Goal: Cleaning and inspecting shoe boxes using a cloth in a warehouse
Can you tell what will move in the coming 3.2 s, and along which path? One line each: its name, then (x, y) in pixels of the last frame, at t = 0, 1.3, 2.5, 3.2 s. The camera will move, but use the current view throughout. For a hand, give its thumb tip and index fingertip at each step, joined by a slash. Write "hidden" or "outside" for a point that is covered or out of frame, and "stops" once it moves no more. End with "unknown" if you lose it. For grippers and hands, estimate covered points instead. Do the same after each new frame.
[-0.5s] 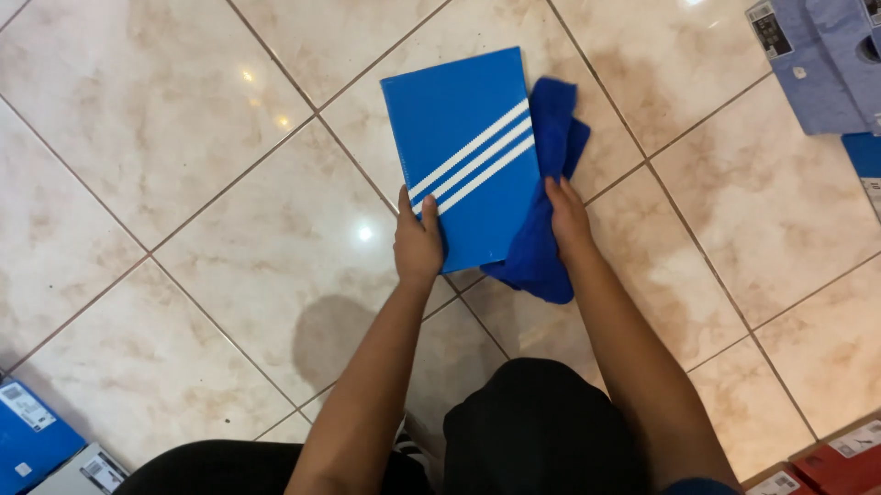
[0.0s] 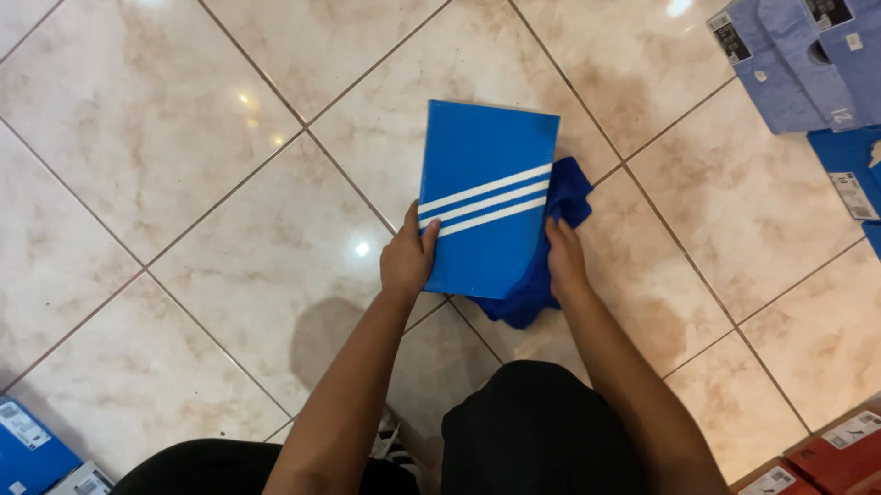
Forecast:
blue shoe box with white stripes: (487, 199) (400, 176) (507, 186) (505, 192)
dark blue cloth: (548, 247) (408, 142) (728, 358) (549, 321)
left hand: (434, 222)/(415, 208) (304, 176)/(292, 141) (466, 186)/(423, 156) (462, 210)/(433, 188)
right hand: (547, 223)/(546, 213) (375, 168)/(389, 142) (598, 296)/(610, 276) (543, 270)/(535, 276)

